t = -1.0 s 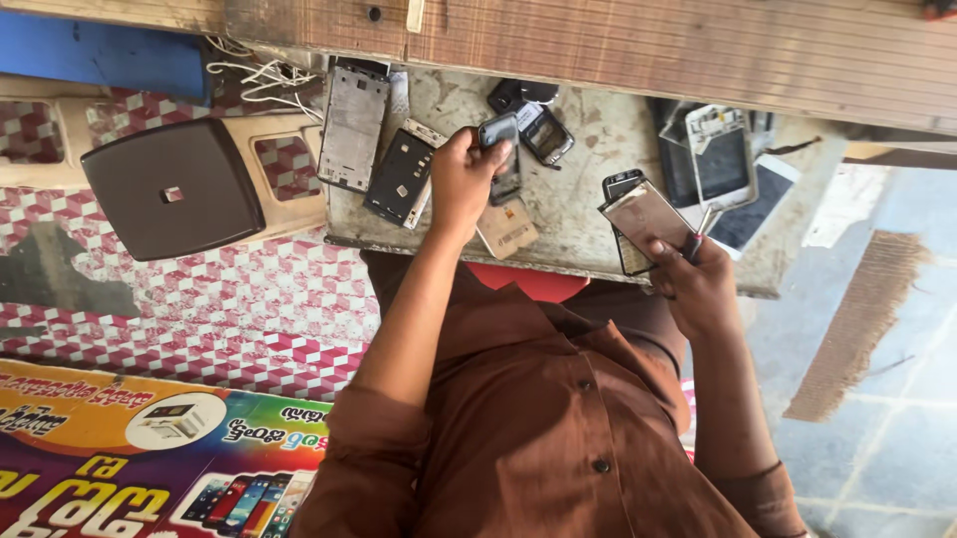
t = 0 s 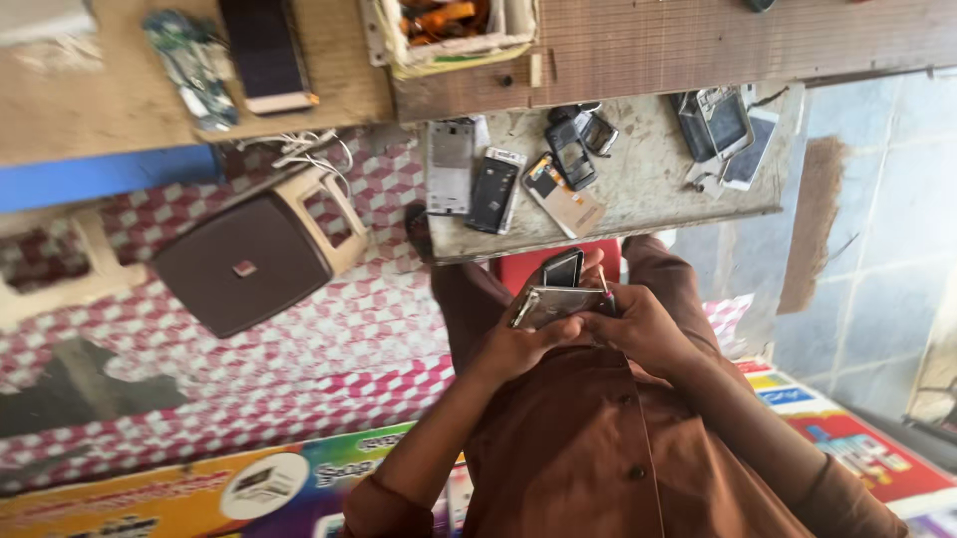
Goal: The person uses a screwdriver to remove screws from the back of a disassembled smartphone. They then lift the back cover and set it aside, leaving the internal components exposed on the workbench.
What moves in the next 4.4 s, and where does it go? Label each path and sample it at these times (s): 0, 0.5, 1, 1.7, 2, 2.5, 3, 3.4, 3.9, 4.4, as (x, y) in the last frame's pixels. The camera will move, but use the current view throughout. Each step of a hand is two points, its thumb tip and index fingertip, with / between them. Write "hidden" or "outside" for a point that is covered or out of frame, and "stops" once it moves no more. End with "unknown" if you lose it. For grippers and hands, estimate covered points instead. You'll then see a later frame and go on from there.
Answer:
stack of phone parts with silver panel and black frame: (556, 299) (386, 279) (261, 390) (265, 520) outside outside outside outside outside outside
black phone body with white frame: (493, 191) (493, 191) (493, 191) (509, 183) (505, 187) (496, 272) (36, 327) outside outside outside
small screwdriver: (606, 291) (537, 251) (514, 205) hidden hidden hidden hidden hidden hidden hidden
left hand: (569, 324)/(578, 262) (391, 270)/(401, 239) (264, 371)/(269, 350) (263, 505)/(256, 482) outside/(250, 520) (141, 522)/(153, 505) outside outside outside outside
right hand: (577, 318)/(571, 312) (500, 237)/(504, 240) (487, 186)/(534, 188) (474, 187)/(544, 173) (455, 201)/(545, 182) (446, 225)/(513, 215) (39, 357)/(70, 298) outside outside outside

